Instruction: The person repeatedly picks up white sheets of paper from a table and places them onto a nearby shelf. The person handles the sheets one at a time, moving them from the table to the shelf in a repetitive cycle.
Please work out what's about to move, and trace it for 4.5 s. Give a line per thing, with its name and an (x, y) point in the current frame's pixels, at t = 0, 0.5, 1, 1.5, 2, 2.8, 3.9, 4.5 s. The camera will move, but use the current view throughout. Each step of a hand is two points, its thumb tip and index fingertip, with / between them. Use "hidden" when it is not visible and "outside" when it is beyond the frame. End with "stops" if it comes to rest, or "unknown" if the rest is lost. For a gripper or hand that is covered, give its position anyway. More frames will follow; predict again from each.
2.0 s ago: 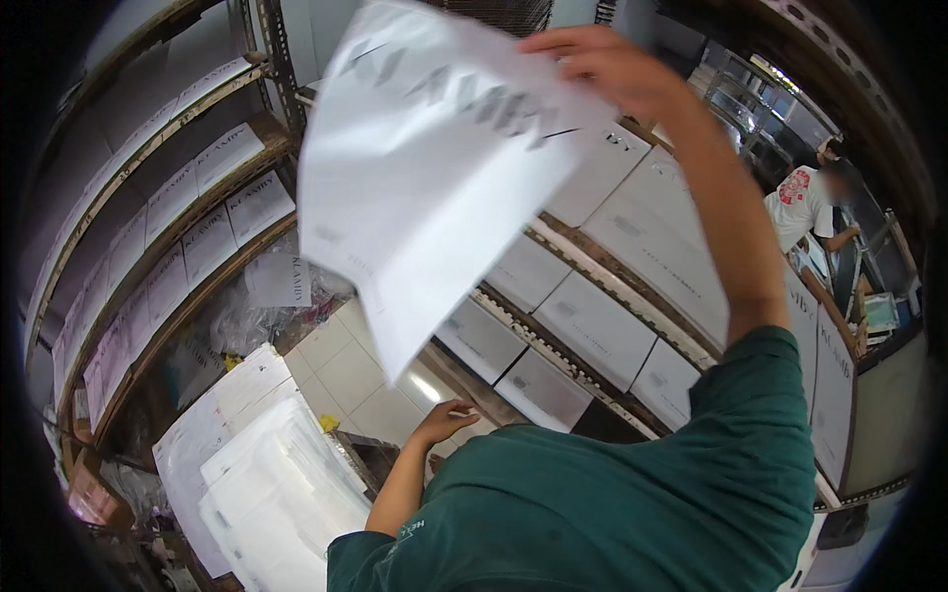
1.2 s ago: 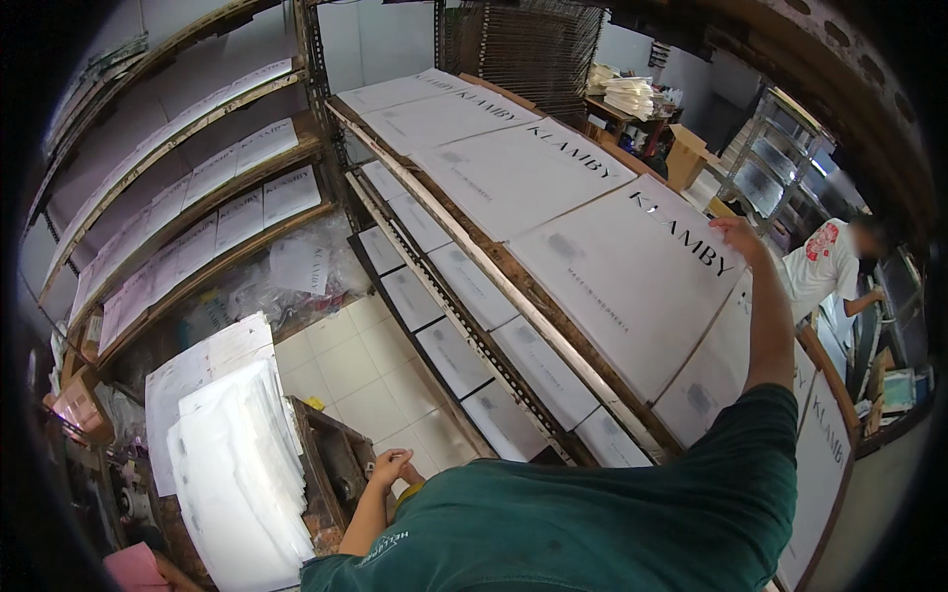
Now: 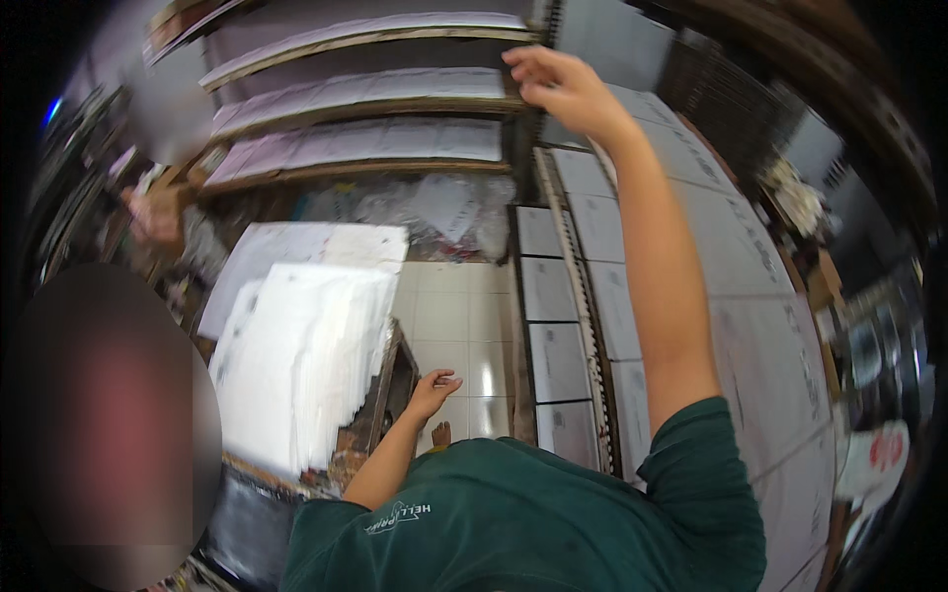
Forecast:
white sheet printed KLAMBY: hidden hidden hidden hidden hidden (237, 395) (696, 286) (768, 563)
left hand: (460, 383)/(452, 376) (409, 382)/(404, 378) (401, 355)/(397, 349) (361, 365)/(359, 364) (331, 377)/(328, 376) (250, 368)/(262, 358) (393, 310)/(463, 348) (545, 360)/(550, 364)
right hand: (531, 91)/(514, 62) (528, 358)/(527, 362) (555, 372)/(554, 366) (545, 374)/(543, 368) (547, 372)/(544, 366) (525, 347)/(520, 339) (839, 265)/(841, 253) unknown

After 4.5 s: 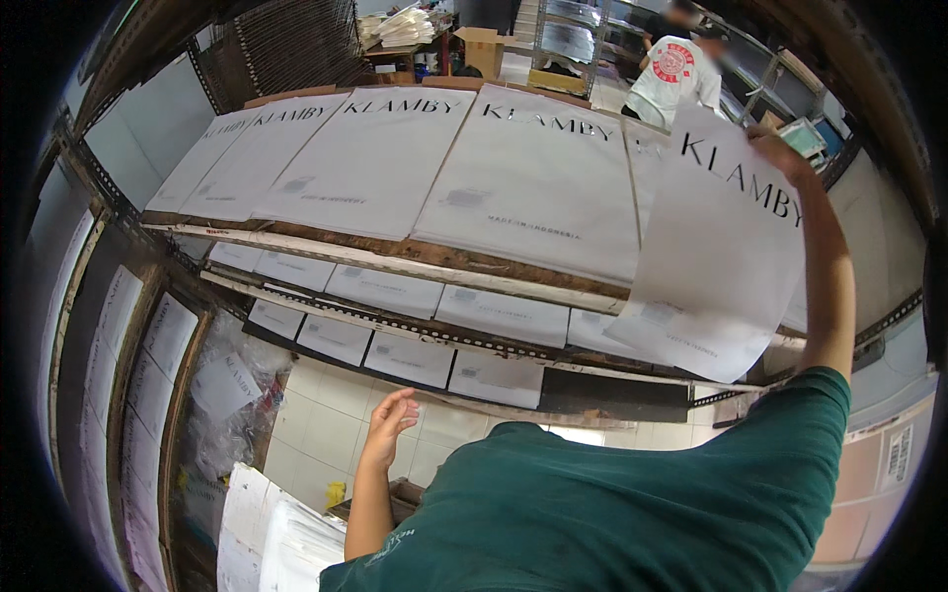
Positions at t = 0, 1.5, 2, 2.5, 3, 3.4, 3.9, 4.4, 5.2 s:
white sheet printed KLAMBY: (718, 244) (678, 231) stops
white sheet printed KLAMBY: hidden hidden hidden hidden hidden hidden hidden outside (244, 545)
left hand: (404, 403)/(410, 393) (397, 457)/(400, 459) (357, 501)/(359, 496) (365, 575)/(362, 568) (359, 570)/(360, 563) (362, 584)/(362, 578) outside outside (258, 538)/(244, 506)
right hand: (755, 143)/(749, 143) (659, 112)/(655, 110) (228, 237)/(192, 256) (226, 490)/(202, 500) (414, 407)/(410, 404) (405, 378)/(402, 375) (398, 380)/(395, 376) (400, 385)/(396, 380) (212, 508)/(204, 484)

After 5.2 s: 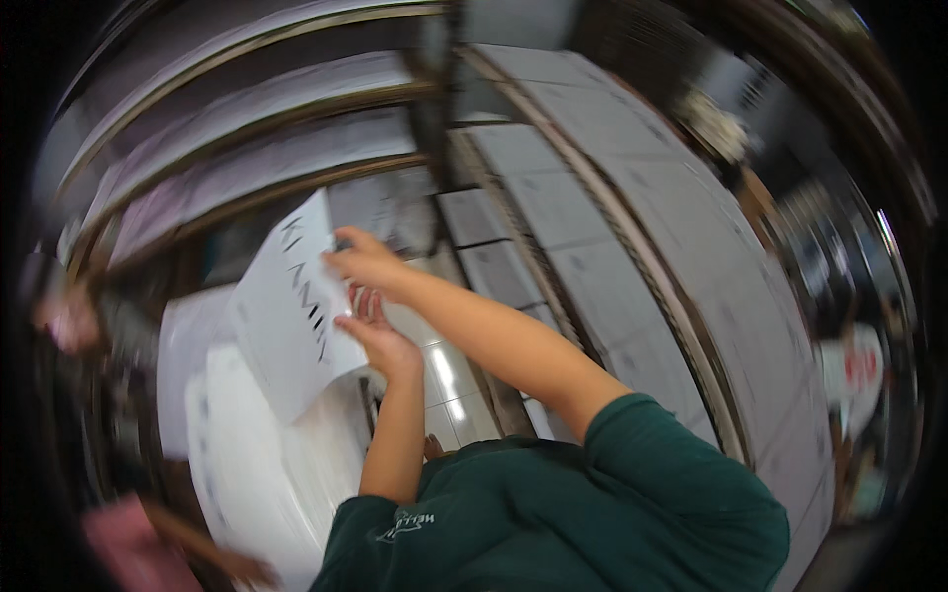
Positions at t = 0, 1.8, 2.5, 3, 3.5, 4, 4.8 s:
white sheet printed KLAMBY: (293, 308) (789, 535) (788, 522) (812, 535) hidden hidden hidden
left hand: (333, 321)/(350, 290) (492, 477)/(478, 467) (487, 493)/(472, 482) (531, 454)/(518, 437) (428, 407)/(418, 390) (333, 446)/(328, 434) (318, 373)/(309, 371)
right hand: (324, 257)/(333, 237) (843, 493)/(842, 491) (838, 475)/(838, 471) (835, 362)/(836, 335) (439, 235)/(381, 189) (515, 353)/(514, 350) (440, 287)/(439, 289)

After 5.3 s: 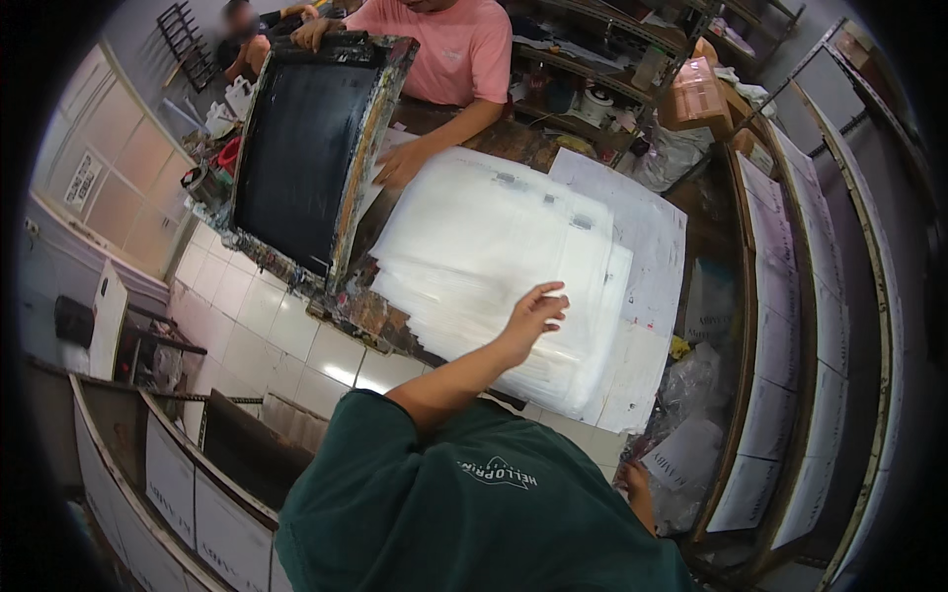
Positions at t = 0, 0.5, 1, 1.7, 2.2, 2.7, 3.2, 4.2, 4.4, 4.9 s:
white sheet printed KLAMBY: (378, 166) (378, 166) (487, 198) (689, 358) (689, 545) outside outside outside outside outside
left hand: (562, 306)/(563, 290) (527, 287)/(522, 275) (516, 236)/(515, 238) (659, 452)/(659, 448) (624, 497)/(628, 497) (604, 512)/(601, 513) (621, 518)/(611, 516) (617, 521)/(611, 519) (619, 523)/(613, 522) (633, 504)/(628, 501)
right hand: (624, 466)/(625, 462) (636, 461)/(636, 455) (650, 477)/(650, 472) (696, 399)/(705, 385) outside outside outside outside outside outside

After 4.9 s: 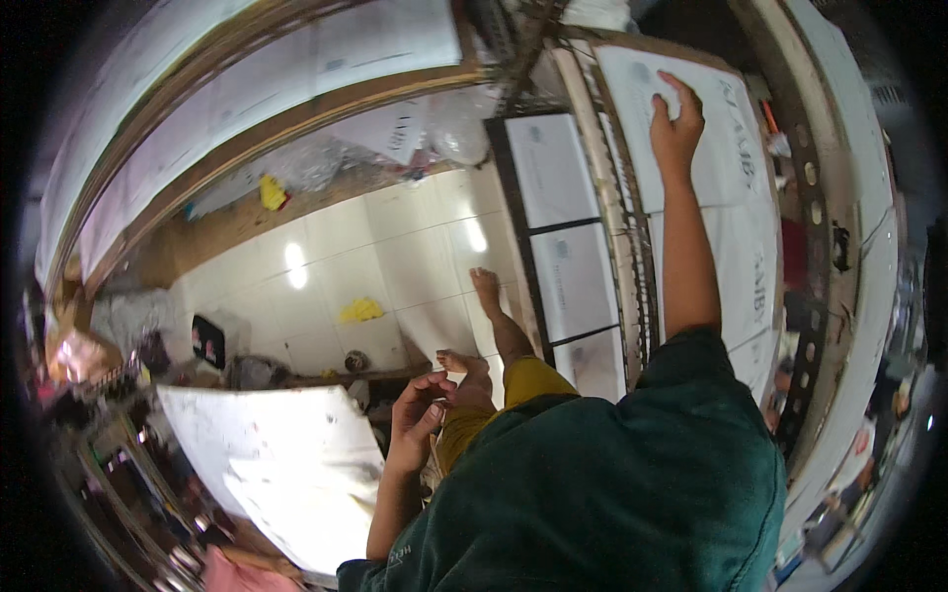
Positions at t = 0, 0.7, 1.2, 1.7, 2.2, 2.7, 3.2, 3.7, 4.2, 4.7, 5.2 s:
white sheet printed KLAMBY: hidden hidden hidden outside (283, 553) (247, 508) (510, 323) (706, 270) (711, 259) (717, 264) (711, 273)
left hand: (438, 405)/(440, 378) (368, 490)/(369, 459) (309, 501)/(301, 476) (324, 562)/(318, 539) (267, 504)/(268, 500) (358, 472)/(353, 441) (480, 476)/(481, 460) (517, 464)/(517, 455) (515, 459)/(513, 447) (515, 465)/(515, 456) (513, 478)/(514, 461)
right hand: (667, 100)/(671, 80) (695, 184)/(713, 175) (539, 72)/(549, 50) (412, 263)/(397, 256) (321, 354)/(307, 349) (277, 429)/(252, 417) (663, 326)/(655, 290) (786, 299)/(784, 284) (789, 286)/(786, 270) (794, 288)/(791, 275) (717, 328)/(728, 320)

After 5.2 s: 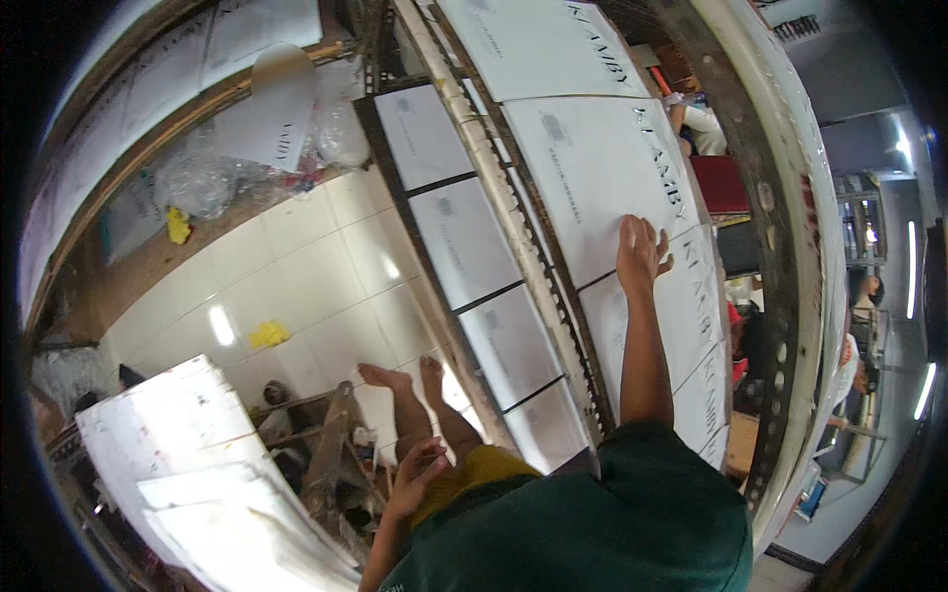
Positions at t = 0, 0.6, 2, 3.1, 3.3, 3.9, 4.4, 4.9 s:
white sheet printed KLAMBY: hidden hidden outside (325, 360) (502, 340) (652, 313) stops
left hand: (442, 464)/(439, 444) (294, 589)/(268, 563) outside/(281, 586) (519, 529)/(514, 500) (499, 511)/(491, 494) (473, 505)/(473, 503) (475, 498)/(471, 493) (472, 499)/(467, 494)
right hand: (628, 221)/(638, 214) (356, 188)/(354, 154) (444, 361)/(454, 333) (462, 479)/(419, 470) (665, 384)/(667, 349) (730, 312)/(726, 293) (732, 307)/(728, 287) (732, 303)/(728, 285)

